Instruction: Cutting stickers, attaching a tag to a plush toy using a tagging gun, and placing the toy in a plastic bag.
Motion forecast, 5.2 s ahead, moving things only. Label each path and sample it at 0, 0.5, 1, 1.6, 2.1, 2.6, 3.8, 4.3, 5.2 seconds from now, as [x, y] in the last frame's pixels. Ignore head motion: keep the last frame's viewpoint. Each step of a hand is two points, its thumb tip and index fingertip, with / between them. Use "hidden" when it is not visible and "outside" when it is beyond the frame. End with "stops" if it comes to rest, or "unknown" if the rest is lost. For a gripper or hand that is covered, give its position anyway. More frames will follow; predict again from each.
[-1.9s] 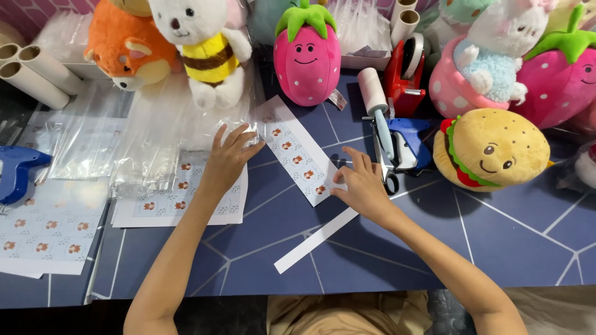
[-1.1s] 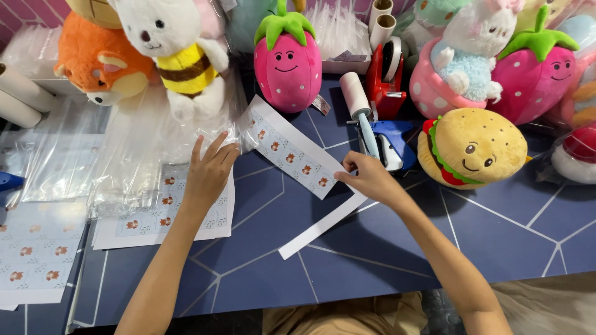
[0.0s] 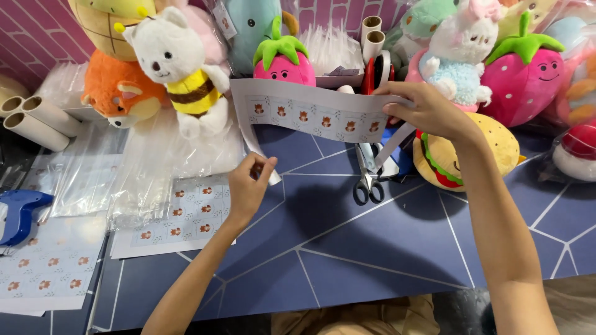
trimmed fox sticker sheet with white border: [315, 114] [288, 137] [276, 137] [270, 137] [263, 129] [262, 123] [280, 116] stops
black-handled scissors: [367, 179] [367, 179] [367, 179] [370, 182] [379, 192] [415, 197] [326, 146] stops
left hand: [275, 159]/[268, 171] [323, 163]/[321, 160] [310, 143]/[315, 147] [304, 141]/[309, 145] [299, 137]/[303, 145] [301, 134]/[304, 149] [317, 134]/[317, 139] stops
right hand: [386, 106]/[373, 97] [349, 116]/[335, 106] [372, 142]/[369, 138] [372, 192]/[382, 190] [388, 208]/[399, 206] [422, 216]/[423, 211] [324, 168]/[319, 161] stops

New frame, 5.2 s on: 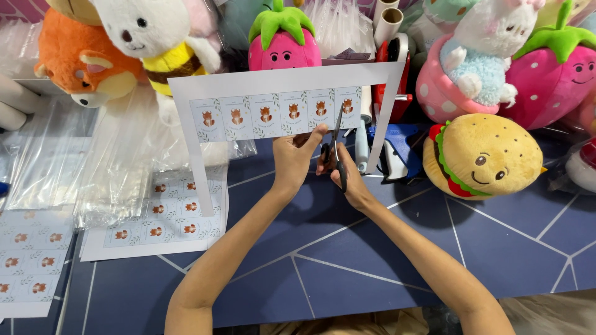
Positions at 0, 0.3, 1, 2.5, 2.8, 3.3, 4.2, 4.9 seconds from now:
left hand: [320, 134]/[316, 135] [320, 134]/[316, 136] [321, 130]/[319, 136] [323, 136]/[321, 141] [327, 138]/[317, 133] [325, 141]/[312, 127] [327, 134]/[309, 115] [326, 136]/[307, 117]

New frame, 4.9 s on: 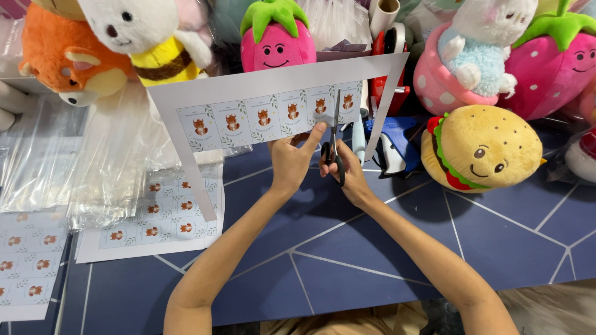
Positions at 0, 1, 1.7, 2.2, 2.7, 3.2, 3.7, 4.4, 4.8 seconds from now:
left hand: [321, 131]/[301, 112] [322, 133]/[303, 116] [322, 130]/[301, 111] [321, 129]/[301, 112] [320, 130]/[300, 114] [322, 132]/[301, 113] [323, 139]/[307, 123] stops

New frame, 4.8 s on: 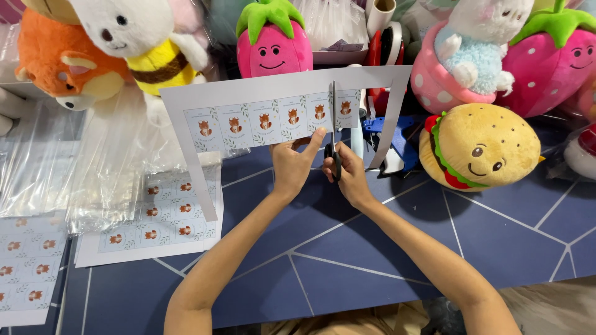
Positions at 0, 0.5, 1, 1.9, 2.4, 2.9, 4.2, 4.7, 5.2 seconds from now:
trimmed fox sticker sheet with white border: [279, 113] [274, 107] [256, 92] [324, 80] [344, 88] [333, 90] [341, 102] stops
black-handled scissors: [333, 139] [328, 145] [366, 182] [382, 123] [386, 120] [388, 171] [362, 168] stops
left hand: [321, 137]/[303, 120] [315, 133]/[301, 119] [299, 122]/[295, 125] [310, 125]/[303, 107] [336, 147]/[330, 135] [320, 130]/[315, 119] [335, 143]/[335, 127] stops
right hand: [322, 156]/[327, 164] [320, 160]/[320, 166] [363, 207]/[366, 205] [343, 136]/[354, 130] [351, 130]/[362, 133] [401, 208]/[370, 212] [355, 187]/[346, 193] stops

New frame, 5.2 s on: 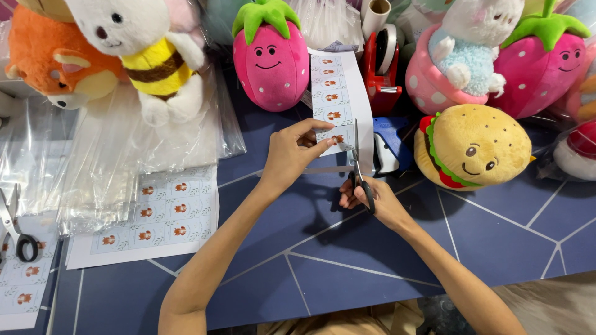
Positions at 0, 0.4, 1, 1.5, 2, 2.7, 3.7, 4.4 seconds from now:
right hand: [352, 185]/[341, 191] [352, 185]/[340, 190] [352, 185]/[342, 193] [352, 186]/[344, 195] [349, 186]/[344, 196] [350, 186]/[346, 197] [345, 188]/[349, 201] [345, 188]/[349, 202]

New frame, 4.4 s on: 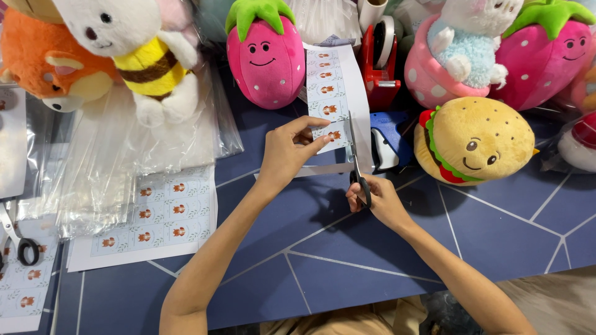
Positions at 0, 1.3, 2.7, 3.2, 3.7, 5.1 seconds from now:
trimmed fox sticker sheet with white border: [332, 97] [332, 95] [324, 109] [324, 109] [324, 109] [335, 112]
black-handled scissors: [356, 163] [355, 162] [340, 189] [398, 193] [387, 193] [388, 205]
single small fox tag: hidden hidden [312, 119] [296, 108] [291, 116] [360, 188]
left hand: [329, 139]/[327, 123] [327, 139]/[326, 123] [302, 120]/[306, 107] [283, 110]/[288, 92] [302, 122]/[292, 110] [318, 146]/[313, 122]
right hand: [345, 185]/[349, 199] [346, 183]/[350, 200] [348, 203]/[348, 219] [411, 220]/[413, 230] [397, 210]/[403, 200] [352, 143]/[357, 138]

